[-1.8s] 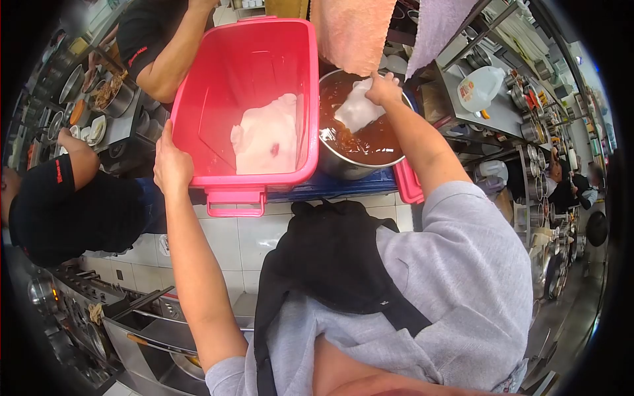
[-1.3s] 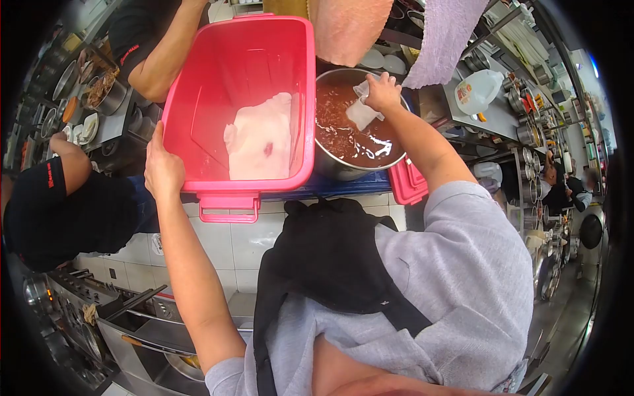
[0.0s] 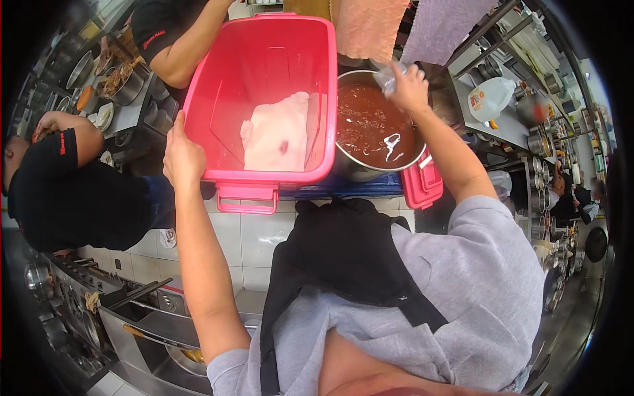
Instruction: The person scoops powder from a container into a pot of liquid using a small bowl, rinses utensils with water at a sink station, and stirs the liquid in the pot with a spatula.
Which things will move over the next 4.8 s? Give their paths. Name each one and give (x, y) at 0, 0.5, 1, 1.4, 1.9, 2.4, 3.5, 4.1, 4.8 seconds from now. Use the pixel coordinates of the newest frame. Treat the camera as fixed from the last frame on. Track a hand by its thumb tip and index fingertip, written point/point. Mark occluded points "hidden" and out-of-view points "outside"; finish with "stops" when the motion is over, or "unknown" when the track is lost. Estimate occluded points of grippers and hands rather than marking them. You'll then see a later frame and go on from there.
small clear plastic bowl: (391, 80) (394, 69) (261, 84) (283, 108) (259, 146) (279, 145) (265, 138) (265, 132) (260, 149)
large pink plastic bin: (263, 105) (258, 107) (254, 112) (234, 105) (227, 107) stops
right hand: (388, 90)/(393, 62) (401, 80)/(405, 48) (257, 89)/(249, 60) (263, 120)/(266, 102) (261, 156)/(250, 144) (270, 129)/(266, 122) (270, 147)/(259, 127) (268, 146)/(258, 122) (249, 168)/(239, 156)

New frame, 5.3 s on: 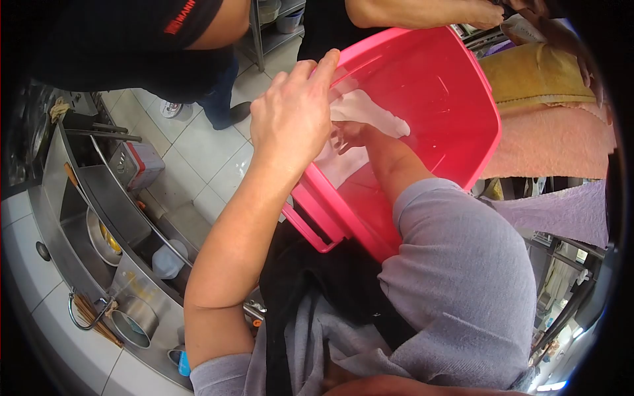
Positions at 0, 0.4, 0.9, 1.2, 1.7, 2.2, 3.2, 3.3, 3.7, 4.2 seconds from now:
small clear plastic bowl: (335, 139) (332, 141) (377, 116) (483, 110) (461, 228) (459, 214) (512, 219) (533, 200) (373, 107) (364, 115)
large pink plastic bin: (396, 137) (404, 143) (412, 151) (411, 148) (411, 144) (409, 142) (409, 147) (407, 149) (405, 147) (390, 125)
right hand: (339, 116)/(338, 101) (340, 127)/(329, 112) (400, 113)/(359, 93) (507, 134)/(495, 94) (473, 231)/(477, 218) (454, 213)/(474, 203) (511, 218)/(535, 221) (526, 205)/(556, 199) (377, 135)/(357, 101) (358, 122)/(348, 110)

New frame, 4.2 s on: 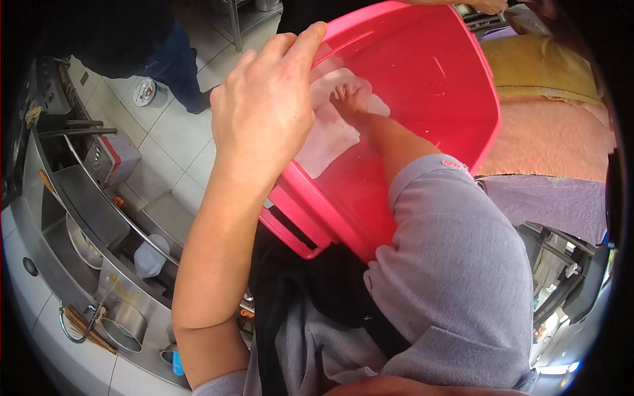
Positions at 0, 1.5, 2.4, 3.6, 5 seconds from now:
small clear plastic bowl: (349, 96) (313, 141) (311, 143) (510, 167) (459, 199)
large pink plastic bin: (386, 124) (383, 137) (389, 125) (405, 139) (398, 144)
left hand: (275, 80)/(316, 29) (269, 86)/(288, 25) (268, 86)/(289, 26) (263, 98)/(298, 35) (248, 106)/(279, 40)
right hand: (342, 104)/(331, 91) (310, 149)/(301, 131) (326, 130)/(307, 119) (525, 188)/(520, 168) (451, 210)/(467, 190)

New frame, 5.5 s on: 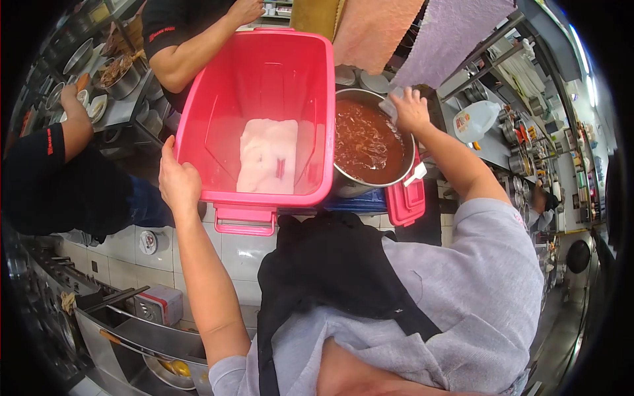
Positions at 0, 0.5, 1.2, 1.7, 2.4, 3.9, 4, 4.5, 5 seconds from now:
small clear plastic bowl: (394, 107) (284, 62) (276, 132) (275, 124) (252, 140) (248, 174) (248, 175) (244, 168) (255, 110)
right hand: (398, 120)/(389, 98) (283, 71)/(282, 27) (256, 136)/(269, 119) (262, 135)/(270, 114) (253, 155)/(238, 138) (246, 167)/(233, 167) (246, 162)/(232, 163) (247, 152)/(230, 159) (263, 90)/(238, 103)

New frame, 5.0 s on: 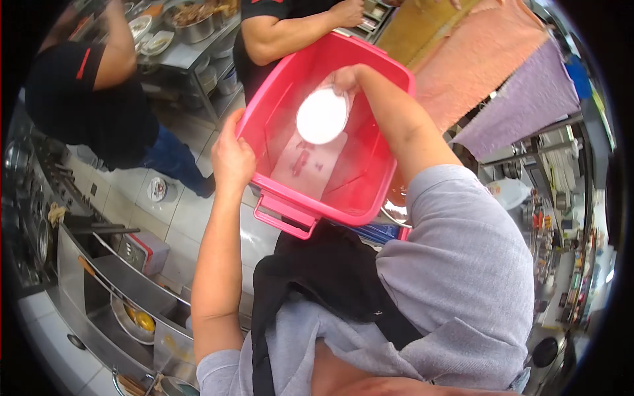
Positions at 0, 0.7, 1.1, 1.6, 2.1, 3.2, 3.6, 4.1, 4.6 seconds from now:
small clear plastic bowl: (324, 114) (443, 160) (421, 187) (424, 164) (436, 169) (487, 180) hidden hidden hidden
pink plastic lid: (404, 234) (404, 234) (404, 234) (404, 234) (404, 234) (404, 234) (404, 234) (434, 227) (434, 226)
white plastic scoop: hidden (429, 225) (429, 225) (429, 225) (429, 225) (429, 225) (429, 225) (433, 223) (455, 282)
left hand: (238, 139)/(241, 109) (241, 140)/(245, 111) (242, 141)/(248, 112) (243, 140)/(250, 112) (243, 139)/(248, 112) (246, 140)/(229, 116) (457, 252)/(460, 244) (421, 249)/(422, 241) (433, 231)/(431, 227)
right hand: (340, 98)/(310, 100) (457, 165)/(448, 148) (429, 182)/(426, 169) (426, 167)/(431, 151) (434, 177)/(438, 160) (479, 181)/(486, 168) (442, 262)/(443, 260) (432, 228)/(430, 228) (457, 285)/(454, 286)

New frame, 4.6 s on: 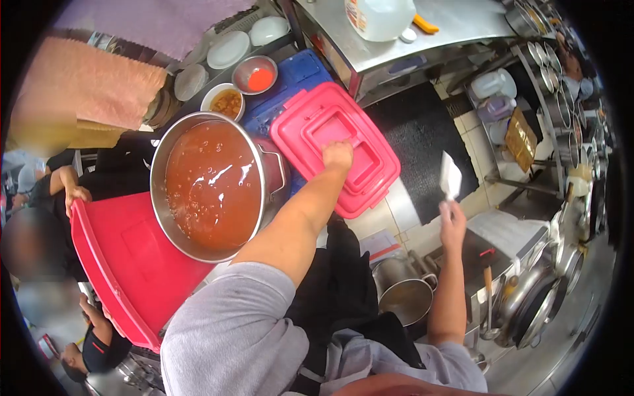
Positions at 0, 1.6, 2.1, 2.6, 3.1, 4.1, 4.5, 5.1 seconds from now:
pink plastic lid: (335, 147) (76, 335) (109, 281) (110, 276) (109, 274) hidden hidden hidden
white plastic scoop: (450, 180) (126, 329) hidden hidden hidden hidden hidden hidden
metal ladle with wooden handle: (489, 302) (489, 302) (489, 302) (489, 302) (489, 302) (489, 302) (489, 302) (544, 332)
right hand: (443, 204)/(442, 204) (99, 323)/(90, 297) (427, 319)/(427, 299) (438, 316)/(435, 304) (448, 263)/(443, 255) (550, 309)/(554, 298) (523, 353)/(525, 348) (550, 352)/(548, 351)

